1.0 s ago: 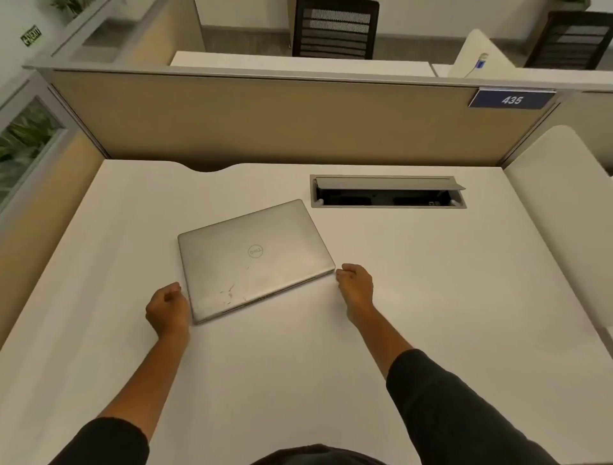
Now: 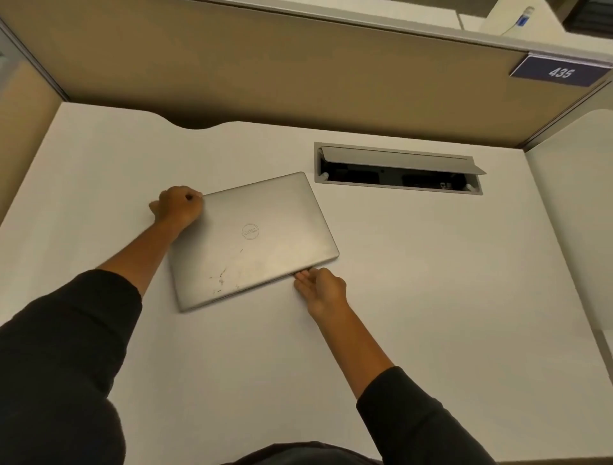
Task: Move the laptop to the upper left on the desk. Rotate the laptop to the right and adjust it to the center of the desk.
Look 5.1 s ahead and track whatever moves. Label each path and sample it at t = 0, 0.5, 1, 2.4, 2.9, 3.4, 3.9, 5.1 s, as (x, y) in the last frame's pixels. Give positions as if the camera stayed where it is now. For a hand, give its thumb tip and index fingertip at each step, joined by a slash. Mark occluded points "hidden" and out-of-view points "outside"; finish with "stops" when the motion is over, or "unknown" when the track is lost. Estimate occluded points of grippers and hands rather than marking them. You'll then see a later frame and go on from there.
silver Dell laptop: (250, 233) (251, 233) (250, 232) (261, 253) (265, 252) (266, 251) (266, 252) (292, 249)
left hand: (194, 198)/(200, 204) (241, 182)/(243, 188) (231, 185)/(243, 187) (206, 244)/(213, 233) (213, 248)/(216, 238) (221, 231)/(226, 229) (214, 243)/(220, 252) (219, 220)/(222, 223)
right hand: (309, 279)/(303, 273) (303, 287)/(294, 278) (298, 285)/(291, 274) (324, 254)/(325, 244) (326, 251)/(327, 241) (323, 285)/(320, 282) (325, 279)/(325, 274) (361, 254)/(369, 259)

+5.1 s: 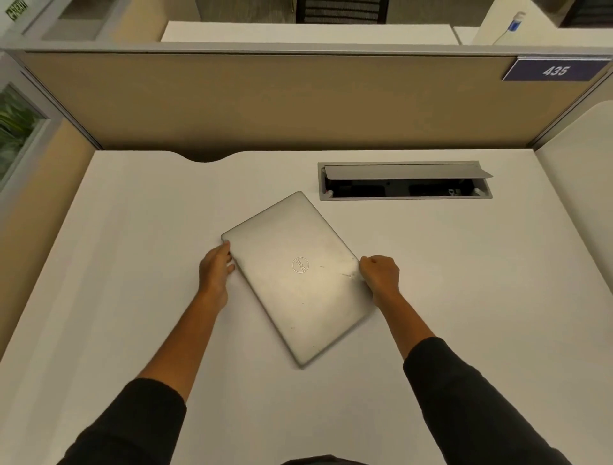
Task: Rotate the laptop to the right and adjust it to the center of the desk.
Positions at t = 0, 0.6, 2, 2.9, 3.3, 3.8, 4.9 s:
silver Dell laptop: (300, 266) (301, 267) (315, 270) (316, 270) (320, 266) (332, 257) (335, 253)
left hand: (230, 244)/(233, 245) (231, 233)/(234, 232) (230, 295)/(230, 274) (260, 239)/(255, 232) (256, 248)/(253, 246) (264, 258)/(261, 258) (263, 250)/(271, 256)
right hand: (367, 266)/(374, 271) (385, 293)/(390, 307) (393, 249)/(402, 259) (380, 303)/(388, 316) (390, 287)/(387, 298) (405, 257)/(405, 267) (406, 249)/(409, 262)

